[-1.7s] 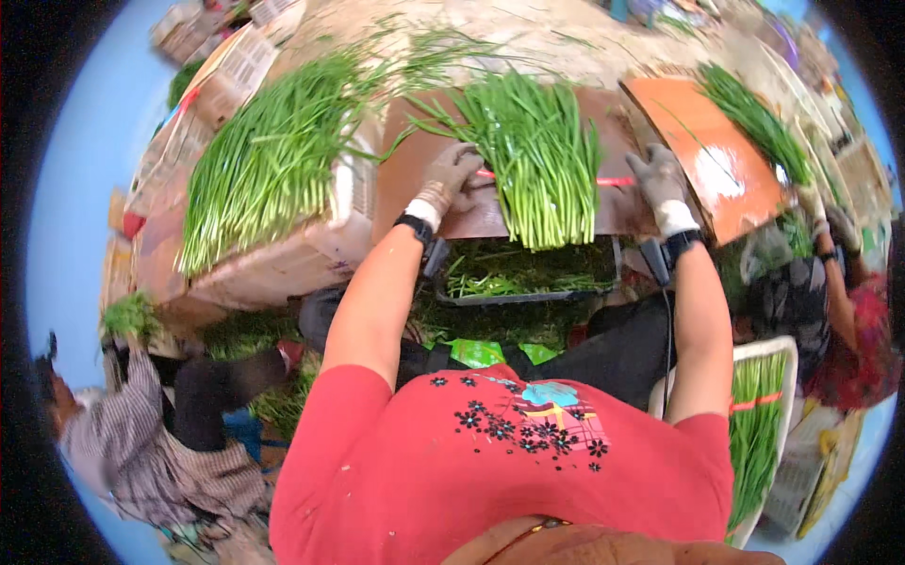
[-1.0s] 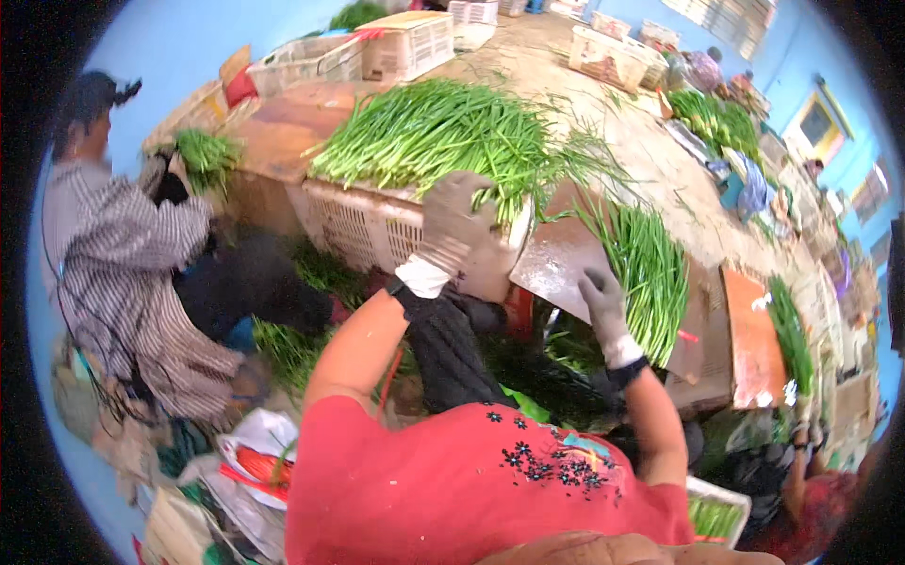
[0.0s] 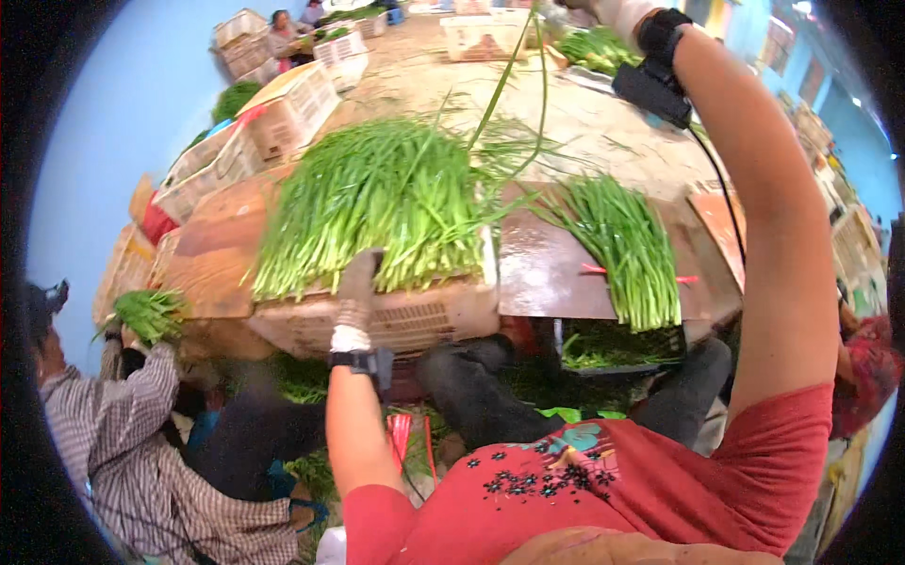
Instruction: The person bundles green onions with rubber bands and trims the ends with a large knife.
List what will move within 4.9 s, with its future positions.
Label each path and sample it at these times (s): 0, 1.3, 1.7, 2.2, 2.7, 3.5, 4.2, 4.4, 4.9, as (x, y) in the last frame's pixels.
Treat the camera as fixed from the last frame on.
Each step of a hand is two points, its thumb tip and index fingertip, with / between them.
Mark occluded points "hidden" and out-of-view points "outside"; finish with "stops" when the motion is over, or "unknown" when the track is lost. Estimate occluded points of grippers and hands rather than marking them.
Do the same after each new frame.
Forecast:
handful of green onions: hidden hidden hidden hidden (461, 209) (473, 204) (584, 9) (634, 50) (597, 314)
left hand: (372, 257)/(377, 252) (371, 248)/(382, 247) (418, 258)/(389, 252) (416, 260)/(388, 253) (447, 249)/(441, 240) (462, 247)/(435, 241) (425, 234)/(410, 230) (433, 243)/(413, 228) (578, 345)/(592, 335)
right hand: outside (466, 205)/(495, 229) (423, 239)/(432, 231) (441, 241)/(453, 252) (474, 256)/(478, 244) (486, 254)/(493, 244) (650, 56)/(658, 54) (661, 97)/(671, 97) (597, 382)/(587, 373)

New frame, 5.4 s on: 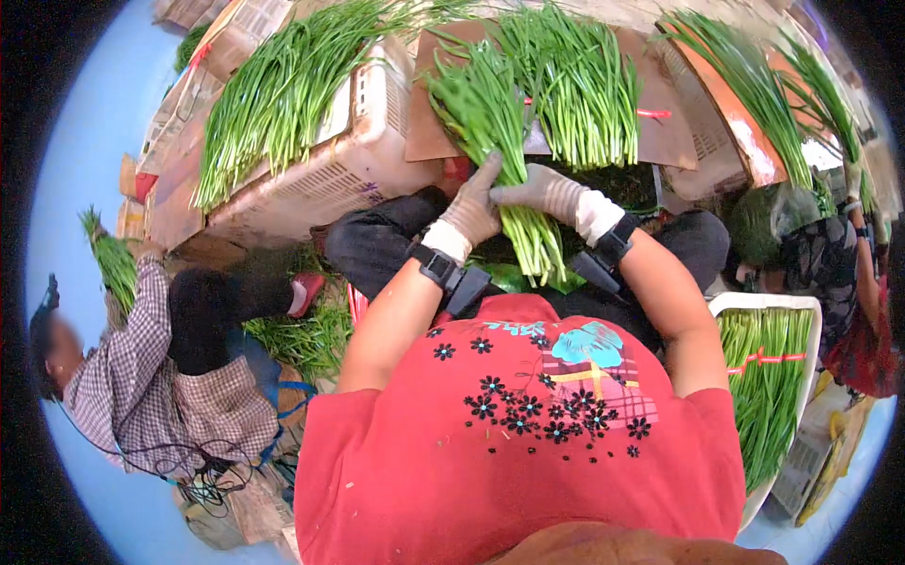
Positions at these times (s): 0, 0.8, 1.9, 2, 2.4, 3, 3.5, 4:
handful of green onions: (498, 148) outside hidden hidden hidden hidden hidden hidden
left hand: (516, 189)/(527, 165) (505, 53)/(476, 16) (556, 131)/(553, 118) (555, 129)/(554, 114) (528, 104)/(529, 97) (574, 104)/(584, 94) (571, 111)/(580, 100) (571, 107)/(586, 94)
right hand: (492, 196)/(492, 184) (470, 73)/(468, 65) (559, 60)/(602, 60) (569, 49)/(609, 48) (651, 74)/(650, 74) (620, 122)/(618, 116) (591, 234)/(585, 209) (607, 119)/(606, 113)

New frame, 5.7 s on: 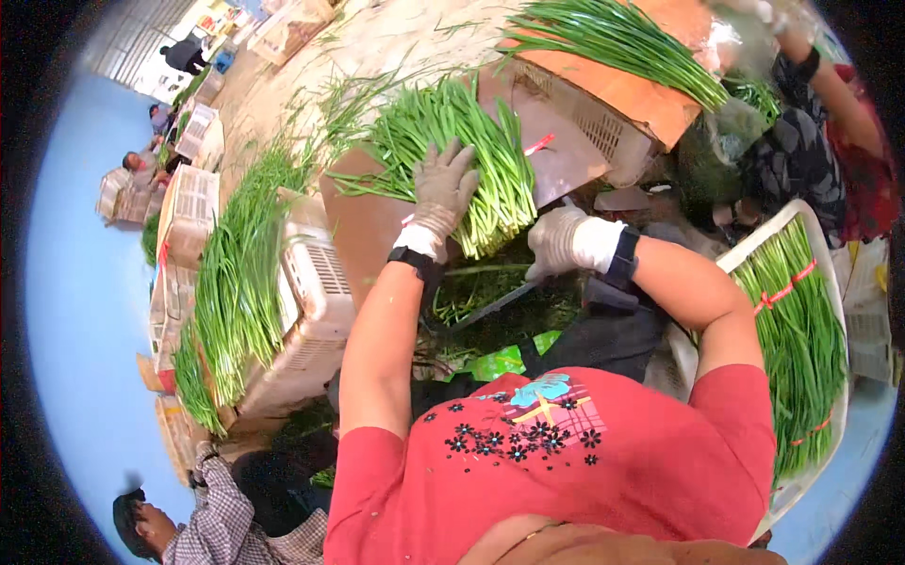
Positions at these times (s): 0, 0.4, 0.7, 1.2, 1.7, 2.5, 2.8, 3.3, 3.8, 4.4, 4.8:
red tie band: (537, 145) (537, 145) (537, 145) (537, 145) (537, 145) (447, 212) (437, 206) (433, 215) (535, 145) (547, 159) (548, 158)
left hand: (469, 175)/(466, 151) (447, 223)/(434, 211) (477, 208)/(462, 189) (495, 236)/(477, 212) (460, 232)/(456, 224) (432, 221)/(423, 218) (439, 215)/(436, 202) (436, 220)/(436, 213) (439, 210)/(442, 208) (432, 202)/(437, 203) (434, 203)/(437, 206)
right hand: (538, 268)/(550, 256) (529, 160)/(531, 162) (509, 161)/(512, 158) (505, 135)/(510, 125) (449, 209)/(437, 199) (446, 219)/(442, 211) (444, 221)/(440, 210) (438, 222)/(430, 199) (542, 134)/(542, 128) (544, 140)/(555, 134) (455, 264)/(454, 257)

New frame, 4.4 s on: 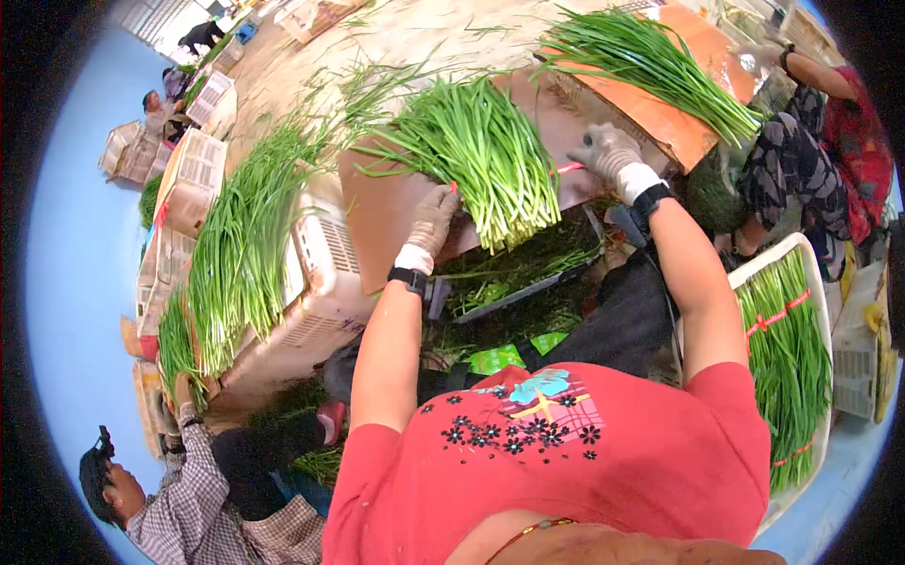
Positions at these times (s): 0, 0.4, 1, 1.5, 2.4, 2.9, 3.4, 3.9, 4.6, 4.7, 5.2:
large bundle of green onions: (484, 161) (484, 161) (484, 161) (480, 154) (456, 148) (461, 148) (460, 157) (460, 157) (462, 153) (466, 153) (470, 163)
red tie band: (566, 168) (566, 167) (558, 168) (450, 167) (452, 172) (471, 165) (472, 172) (469, 183) (476, 181) (483, 179) (488, 185)
left hand: (454, 192)/(458, 195) (456, 194)/(457, 197) (453, 193)/(455, 193) (455, 172)/(457, 178) (452, 187)/(452, 186) (468, 175)/(462, 175) (466, 189)/(461, 182) (465, 201)/(460, 189) (460, 178)/(456, 185) (465, 178)/(462, 184) (471, 187)/(465, 184)
right hand: (570, 148)/(580, 144) (478, 252)/(478, 245) (562, 173)/(573, 164) (529, 148)/(530, 146) (451, 180)/(451, 176) (466, 174)/(472, 170) (466, 179)/(473, 176) (458, 188)/(468, 177) (462, 178)/(469, 174) (471, 177)/(478, 173) (482, 189)/(491, 185)

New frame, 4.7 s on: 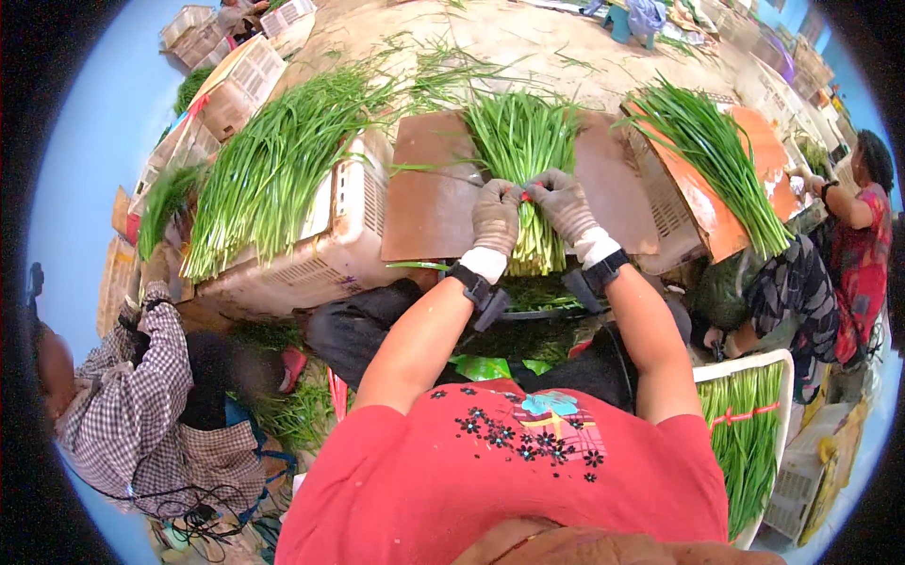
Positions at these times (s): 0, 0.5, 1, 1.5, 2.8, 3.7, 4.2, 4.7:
red tie band: (525, 196) (524, 206) (533, 201) (534, 211) (536, 214) (520, 212) (517, 214) (519, 206)
left hand: (517, 189)/(511, 193) (521, 199)/(516, 194) (529, 212)/(530, 203) (529, 217)/(529, 208) (527, 221)/(527, 211) (524, 198)/(521, 195) (516, 217)/(517, 210) (519, 198)/(516, 195)
right hand: (526, 191)/(532, 189) (531, 206)/(539, 206) (531, 209)/(534, 217) (542, 199)/(544, 197) (526, 200)/(515, 193) (530, 201)/(526, 192) (519, 206)/(508, 195) (521, 206)/(525, 206)

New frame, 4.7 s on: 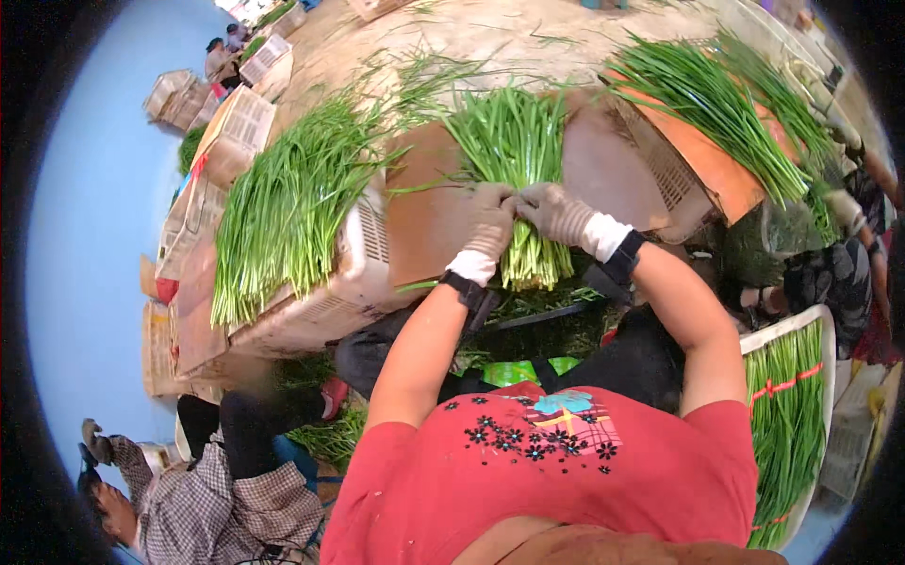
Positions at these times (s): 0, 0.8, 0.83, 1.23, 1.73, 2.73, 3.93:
large bundle of green onions: (520, 172) (515, 188) (513, 186) (506, 106) (496, 178) stops
red tie band: (516, 205) (513, 221) (510, 220) (522, 163) (553, 182) stops
left hand: (514, 197)/(510, 194) (503, 246)/(525, 237) (511, 255)/(529, 242) (561, 229)/(523, 177) (622, 314)/(619, 289) (613, 314)/(610, 312) (591, 267)/(589, 254)
right hand: (513, 207)/(520, 205) (535, 232)/(528, 240) (531, 232)/(522, 238) (525, 208)/(525, 176) (647, 158)/(652, 152) (697, 264)/(700, 258) (677, 167)/(679, 165)

